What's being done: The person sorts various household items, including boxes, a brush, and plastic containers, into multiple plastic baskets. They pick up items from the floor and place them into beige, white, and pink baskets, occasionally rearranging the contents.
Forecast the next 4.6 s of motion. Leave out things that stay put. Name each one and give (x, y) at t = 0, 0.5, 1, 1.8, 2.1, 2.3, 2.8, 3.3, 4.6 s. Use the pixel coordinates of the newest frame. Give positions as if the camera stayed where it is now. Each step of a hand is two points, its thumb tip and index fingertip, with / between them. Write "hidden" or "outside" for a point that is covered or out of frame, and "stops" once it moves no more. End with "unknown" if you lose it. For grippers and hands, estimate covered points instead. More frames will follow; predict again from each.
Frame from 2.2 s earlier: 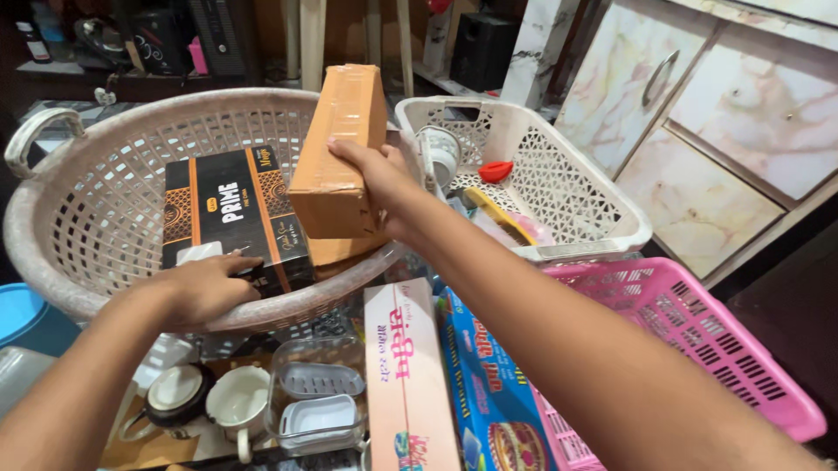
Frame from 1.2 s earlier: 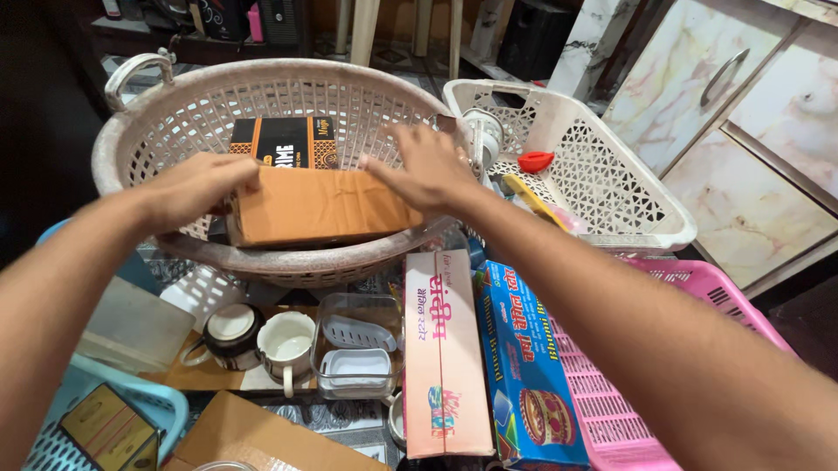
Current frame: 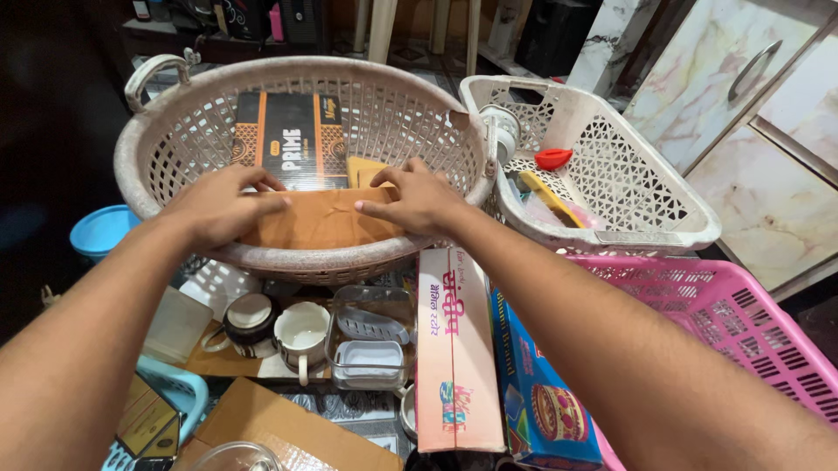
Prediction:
blue Bhumi Brand box: (540, 382) (540, 382) (540, 382) (540, 382) (540, 382) (540, 382) (540, 382) (537, 376) (437, 385)
left hand: (282, 209)/(271, 193) (300, 176)/(266, 204) (274, 171)/(259, 173) (274, 246)/(256, 214) (307, 298)/(310, 262) (307, 371)/(319, 332) (294, 412)/(309, 373) (296, 413)/(311, 375) (410, 377)/(381, 343)
right hand: (360, 210)/(380, 186) (366, 231)/(374, 194) (366, 204)/(378, 173) (408, 275)/(413, 232) (472, 312)/(468, 274) (528, 326)/(523, 291) (536, 354)/(541, 322) (498, 375)/(549, 315) outside/(459, 358)

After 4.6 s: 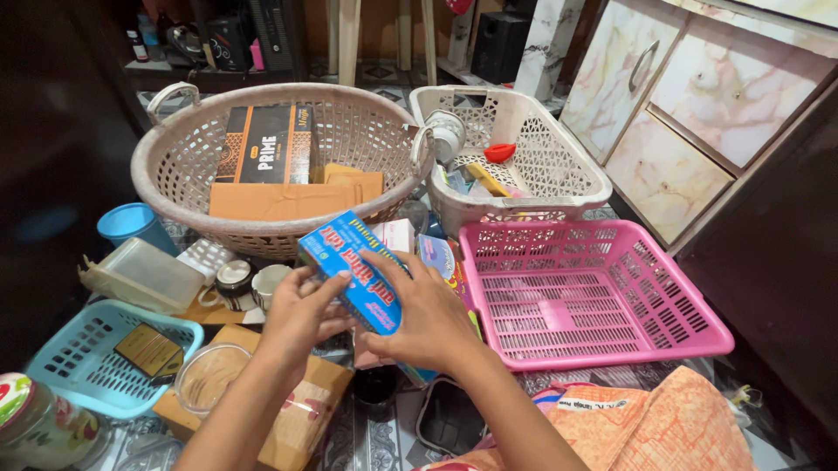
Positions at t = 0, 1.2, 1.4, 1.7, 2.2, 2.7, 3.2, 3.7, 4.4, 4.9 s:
blue Bhumi Brand box: (356, 272) (282, 187) (286, 195) (282, 193) stops
pale pink box with magenta lettering: (393, 242) (393, 242) (393, 242) (393, 242) (393, 242) (393, 242) (393, 242) (399, 279) (437, 263) (348, 150)
left hand: (344, 277)/(330, 268) (226, 178)/(192, 185) (236, 184)/(184, 183) (236, 188)/(194, 177) (245, 226)/(228, 200) (266, 297)/(271, 265) (345, 304)/(329, 271) (431, 308)/(359, 263) (410, 348)/(397, 237) (300, 186)/(265, 124)
right hand: (369, 342)/(369, 254) (336, 178)/(344, 177) (342, 191)/(356, 181) (339, 192)/(354, 167) (363, 207)/(366, 182) (463, 269)/(460, 252) (438, 311)/(444, 280) (442, 310)/(448, 278) (489, 238)/(481, 227) (415, 147)/(427, 139)

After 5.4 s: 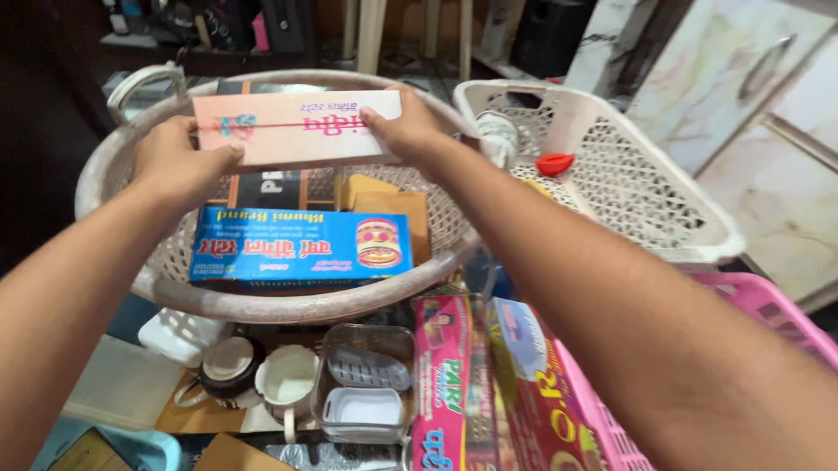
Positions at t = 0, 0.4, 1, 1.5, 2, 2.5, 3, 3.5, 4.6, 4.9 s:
pale pink box with magenta lettering: (299, 128) (283, 194) (281, 204) stops
bright pink Pari box: (452, 386) (452, 386) (452, 386) (452, 386) (452, 386) (452, 386) (452, 386) (452, 386) (445, 422) (446, 424)
red O.R. brand box: (547, 392) (547, 392) (547, 392) (547, 392) (547, 392) (547, 392) (537, 423) (558, 459) hidden hidden
left hand: (235, 154)/(221, 135) (215, 202)/(196, 214) (209, 185)/(214, 173) (298, 251)/(294, 209) (357, 396)/(365, 347) (369, 430)/(384, 386) (366, 436)/(377, 387) (355, 435)/(364, 385) (408, 451)/(402, 398) (409, 465)/(400, 397)
right hand: (366, 121)/(387, 107) (343, 212)/(359, 189) (381, 170)/(390, 165) (427, 249)/(419, 225) (555, 376)/(543, 347) (531, 397)/(544, 363) (490, 436)/(543, 363) (503, 434)/(543, 363) outside/(493, 401) outside/(502, 389)

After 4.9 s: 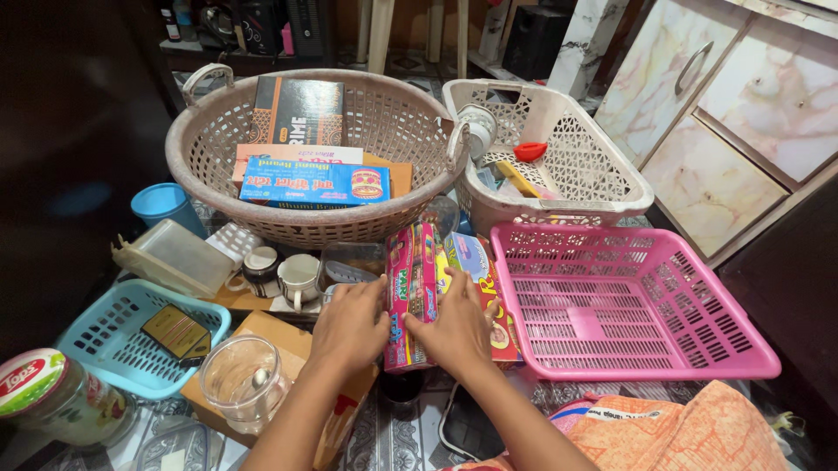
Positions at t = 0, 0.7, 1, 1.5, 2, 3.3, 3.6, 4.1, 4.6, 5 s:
bright pink Pari box: (412, 293) (441, 282) (447, 281) (388, 268) (377, 220) (308, 146) stops
red O.R. brand box: (482, 290) (482, 290) (482, 290) (482, 290) (482, 290) (482, 290) (482, 290) (482, 290) (464, 285) (480, 297)
left hand: (386, 316)/(381, 276) (375, 302)/(381, 275) (346, 230)/(337, 216) (319, 226)/(313, 228) (308, 207)/(299, 205) (267, 147)/(243, 153) (265, 145)/(236, 125) (283, 175)/(282, 146) (272, 247)/(281, 217) (316, 264)/(324, 232)
right hand: (405, 319)/(452, 271) (455, 277)/(489, 246) (485, 274)/(494, 233) (466, 272)/(461, 257) (468, 218)/(471, 205) (364, 151)/(371, 134) (369, 142)/(372, 122) (426, 179)/(419, 160) (471, 300)/(487, 272) (473, 300)/(482, 276)

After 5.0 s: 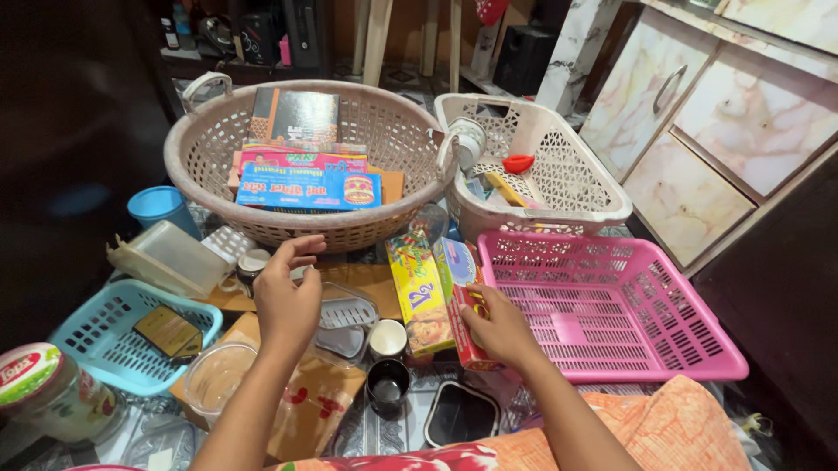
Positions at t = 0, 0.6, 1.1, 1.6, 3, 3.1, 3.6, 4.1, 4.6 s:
red O.R. brand box: (466, 300) (459, 302) (437, 264) (444, 291) (403, 165) (404, 165) (395, 175) stops
left hand: (311, 269)/(320, 238) (461, 312)/(432, 304) (434, 274)/(438, 277) (441, 282)/(441, 265) (403, 174)/(402, 169) (403, 176)/(400, 170) (397, 169)/(383, 171) (401, 181)/(388, 157) (391, 234)/(377, 182)
right hand: (462, 307)/(471, 284) (510, 307)/(490, 295) (515, 293)/(504, 284) (504, 264)/(518, 245) (489, 256)/(487, 242) (490, 256)/(488, 242) (488, 257)/(488, 243) (488, 261)/(487, 249) (477, 288)/(474, 261)

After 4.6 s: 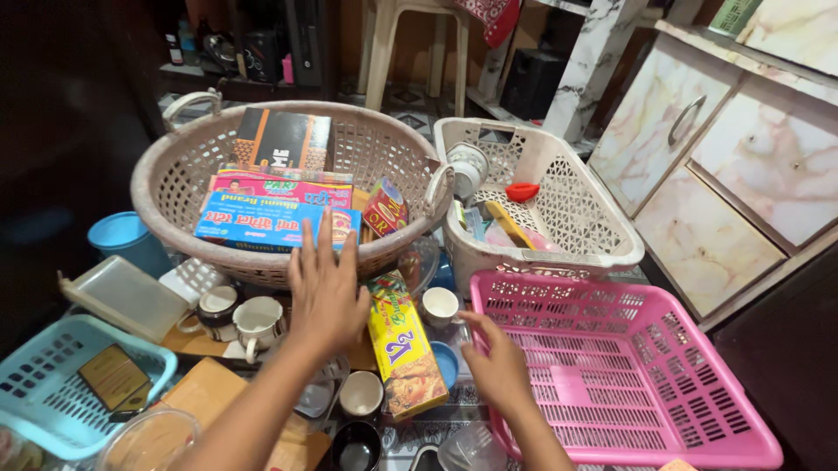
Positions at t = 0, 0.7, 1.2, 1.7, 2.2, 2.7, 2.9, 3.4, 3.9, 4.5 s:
yellow V2 box: (403, 343) (403, 343) (403, 343) (393, 339) (410, 333) (439, 324) (427, 325) (434, 297) (479, 257) (395, 144)
left hand: (365, 288)/(352, 229) (330, 350)/(321, 312) (328, 355)/(331, 338) (330, 351)/(331, 340) (332, 354)/(333, 341) (353, 313)/(347, 295) (363, 316)/(356, 297) (344, 278)/(342, 268) (278, 234)/(275, 201) (294, 200)/(276, 170)
right hand: (465, 349)/(464, 316) (487, 399)/(456, 366) (451, 384)/(446, 362) (388, 402)/(433, 345) (437, 351)/(455, 335) (540, 324)/(518, 324) (518, 319)/(501, 320) (498, 330)/(506, 321) (525, 276)/(520, 273) (423, 139)/(435, 144)

